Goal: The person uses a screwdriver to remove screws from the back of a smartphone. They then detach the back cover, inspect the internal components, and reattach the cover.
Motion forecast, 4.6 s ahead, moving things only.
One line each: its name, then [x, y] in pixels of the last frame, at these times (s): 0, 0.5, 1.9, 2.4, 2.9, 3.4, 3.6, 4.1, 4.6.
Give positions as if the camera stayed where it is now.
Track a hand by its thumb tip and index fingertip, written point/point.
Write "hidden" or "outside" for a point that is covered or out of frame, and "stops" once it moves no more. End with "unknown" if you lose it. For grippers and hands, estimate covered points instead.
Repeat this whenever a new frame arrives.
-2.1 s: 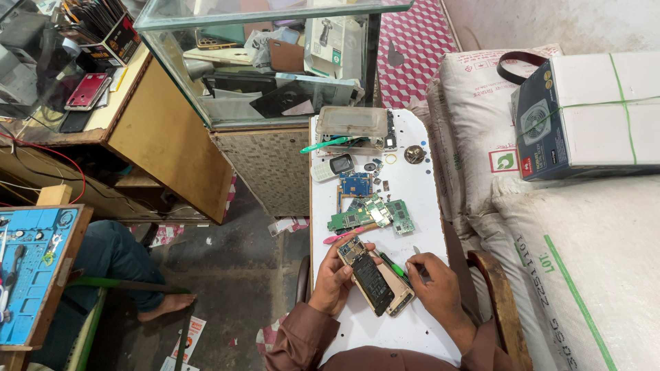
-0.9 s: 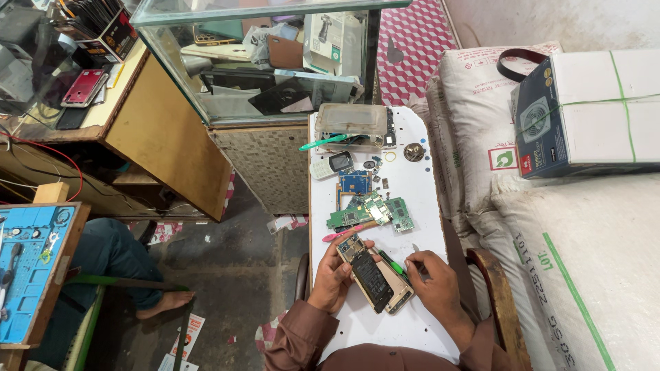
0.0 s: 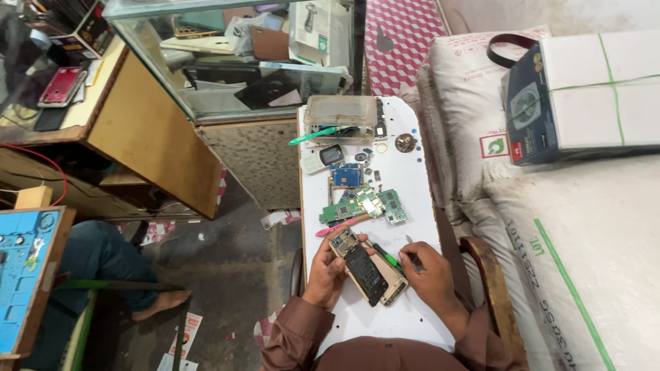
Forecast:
opened smartphone with exposed battery: [358, 266] [359, 267] [357, 260] [347, 280] [349, 277] [358, 294] [358, 298] [352, 300] [360, 297]
left hand: [342, 259]/[348, 226] [342, 260]/[346, 225] [347, 296]/[337, 255] [326, 321]/[330, 269] [331, 321]/[334, 267] [350, 342]/[335, 275] [348, 346]/[336, 282] [338, 345]/[335, 296] [350, 341]/[346, 289]
right hand: [402, 256]/[404, 251] [402, 256]/[404, 251] [405, 281]/[410, 276] [399, 287]/[403, 282] [393, 303]/[390, 303] [387, 299]/[386, 296] [386, 301]/[386, 298] [382, 302]/[384, 296] [391, 282]/[389, 279]

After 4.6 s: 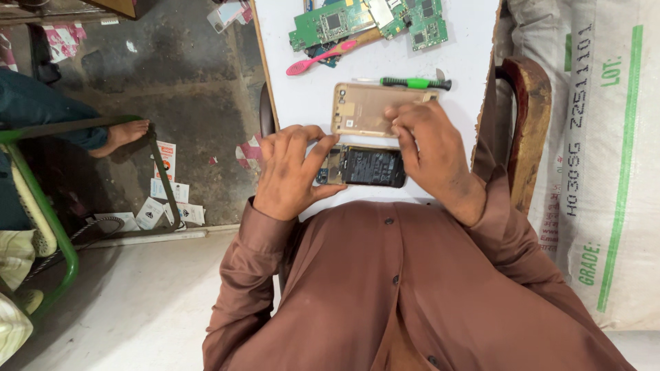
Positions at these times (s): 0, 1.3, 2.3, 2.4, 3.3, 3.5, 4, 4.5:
opened smartphone with exposed battery: [359, 167] [376, 156] [388, 140] stops
gold phone back cover: [383, 111] [393, 99] [387, 101] [386, 104] [396, 128] [411, 139] [404, 142] [410, 178]
green and black screwdriver: [408, 82] [390, 134] stops
left hand: [340, 192]/[335, 136] [344, 182]/[344, 133] [352, 131]/[348, 75] [350, 134]/[347, 74] [356, 152]/[337, 97] [373, 165]/[364, 115] [379, 169]/[363, 109] [365, 189]/[379, 176]
right hand: [398, 127]/[397, 126] [437, 117]/[444, 115] [426, 89]/[432, 87] [425, 88]/[431, 86] [452, 116]/[464, 112] [482, 129]/[493, 122] [466, 124]/[476, 119] [459, 185]/[472, 184]

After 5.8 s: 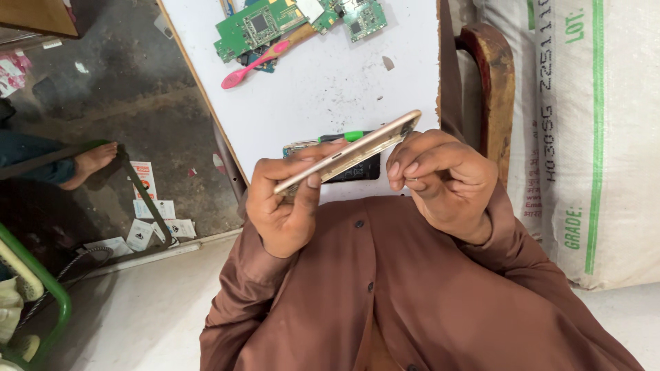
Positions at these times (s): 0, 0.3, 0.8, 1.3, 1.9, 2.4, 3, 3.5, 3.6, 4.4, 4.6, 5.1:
gold phone back cover: [350, 154] [363, 155] [379, 157] [363, 143] [369, 149] [372, 151] [377, 149] [370, 138] [369, 135] [356, 115] [360, 113] [365, 121]
left hand: [314, 174]/[307, 164] [329, 183]/[321, 172] [344, 182]/[340, 181] [330, 172]/[324, 156] [341, 178]/[340, 169] [344, 176]/[344, 171] [360, 177]/[347, 178] [359, 175]/[349, 173] [358, 174]/[351, 171] [342, 158]/[343, 158] [346, 155]/[342, 157] [366, 181]/[335, 112]
right hand: [417, 184]/[410, 170] [395, 178]/[390, 168] [384, 179]/[380, 165] [385, 176]/[378, 165] [386, 171]/[380, 159] [388, 170]/[379, 161] [384, 172]/[375, 167] [386, 165]/[371, 158] [386, 164]/[371, 158] [374, 153]/[362, 149] [373, 155]/[361, 151] [366, 178]/[370, 173]

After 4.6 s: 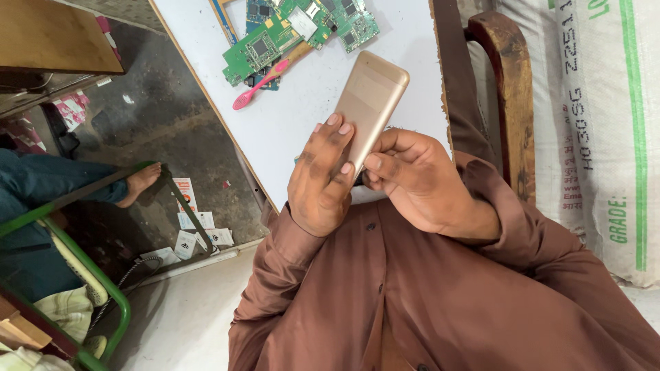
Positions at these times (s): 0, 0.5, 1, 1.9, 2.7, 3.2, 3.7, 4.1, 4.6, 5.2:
gold phone back cover: [362, 120] [365, 128] [353, 116] [361, 122] [366, 121] [368, 119] [369, 117] [373, 119] [359, 122] [337, 165]
left hand: [354, 161]/[347, 164] [373, 185]/[334, 123] [378, 177]/[337, 118] [381, 173]/[350, 114] [394, 176]/[352, 118] [393, 177]/[351, 117] [396, 175]/[350, 115] [398, 181]/[357, 118] [392, 180]/[348, 129] [377, 178]/[359, 146]
right hand: [379, 159]/[367, 156] [370, 182]/[375, 177] [380, 169]/[369, 167] [390, 168]/[375, 168] [392, 166]/[385, 165] [392, 168]/[388, 163] [397, 167]/[392, 164] [398, 167]/[390, 165] [394, 171]/[382, 169] [372, 219]/[373, 185]

